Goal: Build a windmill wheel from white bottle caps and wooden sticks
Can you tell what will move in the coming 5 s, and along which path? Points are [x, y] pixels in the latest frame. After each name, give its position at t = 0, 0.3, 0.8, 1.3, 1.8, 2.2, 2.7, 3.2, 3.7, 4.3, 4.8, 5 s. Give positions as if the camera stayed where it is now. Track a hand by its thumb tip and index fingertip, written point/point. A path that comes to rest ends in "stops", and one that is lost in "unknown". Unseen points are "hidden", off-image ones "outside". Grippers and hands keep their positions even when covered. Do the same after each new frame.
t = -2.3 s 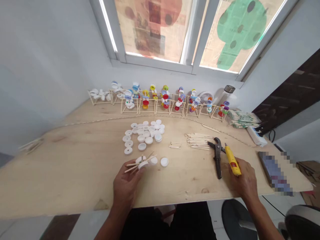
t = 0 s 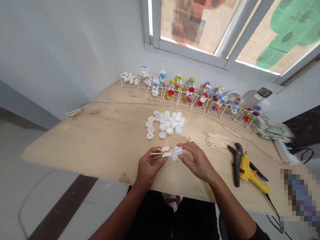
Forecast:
windmill wheel of sticks and white caps: [166, 152] [167, 152] [162, 151] [167, 153] [172, 158] [171, 158] [167, 156] [164, 154] [162, 153] stops
yellow hot glue gun: [248, 171] [248, 171] [248, 171] [248, 171] [248, 171] [248, 171] [248, 171] [244, 168] [255, 170] [193, 171] [189, 170] [188, 170]
white bottle cap: [178, 151] [179, 152] [174, 150] [179, 157] [178, 159] [177, 161] [176, 164] [173, 158] [171, 155] [170, 154] stops
left hand: [168, 158]/[163, 151] [168, 159]/[164, 152] [162, 154]/[160, 149] [168, 159]/[165, 150] [171, 164]/[169, 144] [167, 165]/[166, 148] [168, 162]/[164, 159] [166, 158]/[161, 155] [163, 158]/[158, 151] stops
right hand: [180, 156]/[176, 147] [180, 157]/[176, 147] [185, 161]/[182, 148] [185, 162]/[183, 149] [175, 165]/[174, 152] [174, 162]/[175, 155] [183, 162]/[182, 150] [253, 181]/[251, 170] [254, 180]/[256, 171] [190, 178]/[188, 175] [185, 175]/[188, 180] [184, 175]/[187, 179]

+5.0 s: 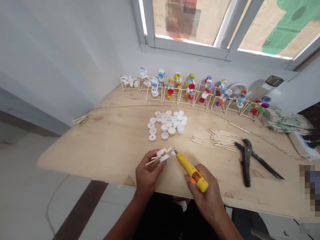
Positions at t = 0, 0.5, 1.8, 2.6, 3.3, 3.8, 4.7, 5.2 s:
windmill wheel of sticks and white caps: [163, 155] [163, 155] [163, 156] [163, 156] [162, 154] [162, 154] [150, 151] [148, 152]
yellow hot glue gun: [191, 171] [192, 170] [192, 169] [191, 170] [221, 173] [267, 170] [260, 167] [261, 169]
white bottle cap: [172, 154] [172, 153] [173, 153] [174, 152] [172, 152] [173, 152] [162, 153] [160, 154]
left hand: [165, 161]/[160, 152] [165, 162]/[160, 152] [165, 161]/[160, 153] [165, 162]/[159, 153] [164, 160]/[159, 152] [164, 158]/[158, 152] [150, 156]/[146, 152] [148, 157]/[145, 151]
right hand: [188, 176]/[191, 181] [188, 175]/[191, 180] [191, 173]/[193, 178] [189, 174]/[190, 177] [214, 178]/[209, 174] [266, 175]/[267, 170] [253, 169]/[254, 158] [174, 135]/[172, 133]

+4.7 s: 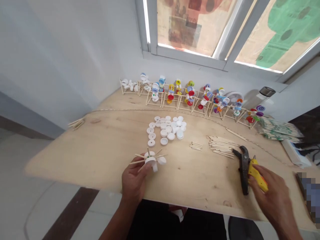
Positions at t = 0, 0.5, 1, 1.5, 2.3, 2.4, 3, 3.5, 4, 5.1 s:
windmill wheel of sticks and white caps: [150, 158] [148, 158] [152, 159] [164, 163] [165, 165] [164, 165] [164, 166] [167, 167] [174, 171] [169, 170]
white bottle cap: [162, 160] [160, 161] [163, 162] [172, 170] [173, 173] [173, 173] [173, 174] [175, 178] hidden hidden
white bottle cap: hidden [174, 135] [181, 146] [184, 161] [179, 166] [179, 166] [180, 168] [181, 173] hidden hidden
left hand: [150, 163]/[146, 158] [148, 164]/[145, 157] [152, 165]/[150, 158] [164, 170]/[163, 160] [165, 172]/[163, 162] [164, 172]/[162, 163] [164, 170]/[162, 164] [168, 172]/[167, 162] [172, 179]/[172, 156] [168, 180]/[167, 167]
right hand: [250, 176]/[251, 166] [174, 141]/[171, 139] [183, 150]/[183, 151] [184, 166]/[180, 156] [179, 171]/[174, 162] [178, 172]/[174, 163] [178, 172]/[176, 164] [187, 172]/[184, 161] [177, 177]/[176, 167] [173, 178]/[172, 165]

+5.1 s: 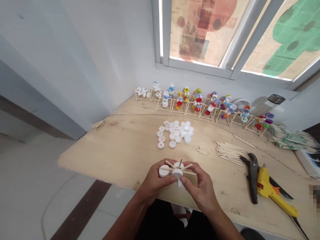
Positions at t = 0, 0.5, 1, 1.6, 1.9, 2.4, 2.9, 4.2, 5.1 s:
windmill wheel of sticks and white caps: [178, 169] [174, 167] [160, 160] [168, 156] [173, 155] [179, 157] [189, 163] [186, 168] [179, 163]
white bottle cap: [173, 144] [173, 144] [173, 144] [189, 161] [189, 161] [193, 166] hidden hidden [193, 167]
left hand: [177, 178]/[176, 167] [175, 176]/[172, 167] [161, 166]/[156, 162] [168, 160]/[163, 156] [175, 160]/[170, 156] [180, 163]/[176, 158] [190, 171]/[188, 164] [187, 176]/[186, 169] [180, 169]/[175, 164]
right hand: [181, 177]/[181, 166] [177, 174]/[177, 165] [178, 152]/[174, 148] [192, 166]/[191, 163] [188, 166]/[188, 159] [195, 171]/[194, 162] [191, 170]/[191, 165] [190, 174]/[192, 161] [272, 196]/[270, 184]

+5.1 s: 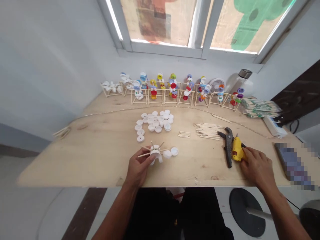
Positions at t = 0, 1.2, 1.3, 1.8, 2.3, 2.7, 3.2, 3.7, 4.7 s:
yellow hot glue gun: [238, 149] [182, 167] [180, 168] [179, 168] [179, 166] [180, 167] [178, 169] [178, 168] [188, 161]
right hand: [244, 159]/[242, 150] [179, 173]/[181, 174] [178, 173]/[180, 175] [177, 172]/[180, 174] [178, 169]/[181, 172] [178, 170]/[181, 172] [178, 172]/[181, 174] [179, 171]/[181, 174] [186, 164]/[188, 166]

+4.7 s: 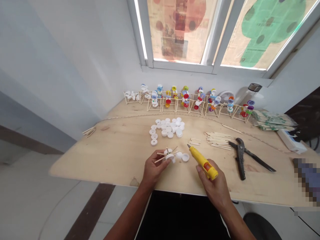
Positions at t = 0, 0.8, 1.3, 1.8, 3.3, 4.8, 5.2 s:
windmill wheel of sticks and white caps: [169, 154] [168, 154] [168, 154] [168, 153] [169, 155] [170, 157] [174, 163]
yellow hot glue gun: [203, 163] [256, 160] [250, 160] [251, 163] stops
white bottle cap: [179, 155] [179, 157] [179, 157] [178, 159] [178, 161] [177, 166] hidden
left hand: [171, 160]/[167, 154] [170, 158]/[165, 156] [168, 158]/[165, 155] [168, 158]/[166, 154] [170, 160]/[168, 155] [170, 160]/[169, 155] [174, 169]/[175, 159]
right hand: [199, 168]/[201, 171] [254, 166]/[258, 163] [258, 170]/[257, 158] [189, 161]/[187, 152] [182, 160]/[179, 152] [188, 160]/[186, 153] [178, 166]/[178, 162]

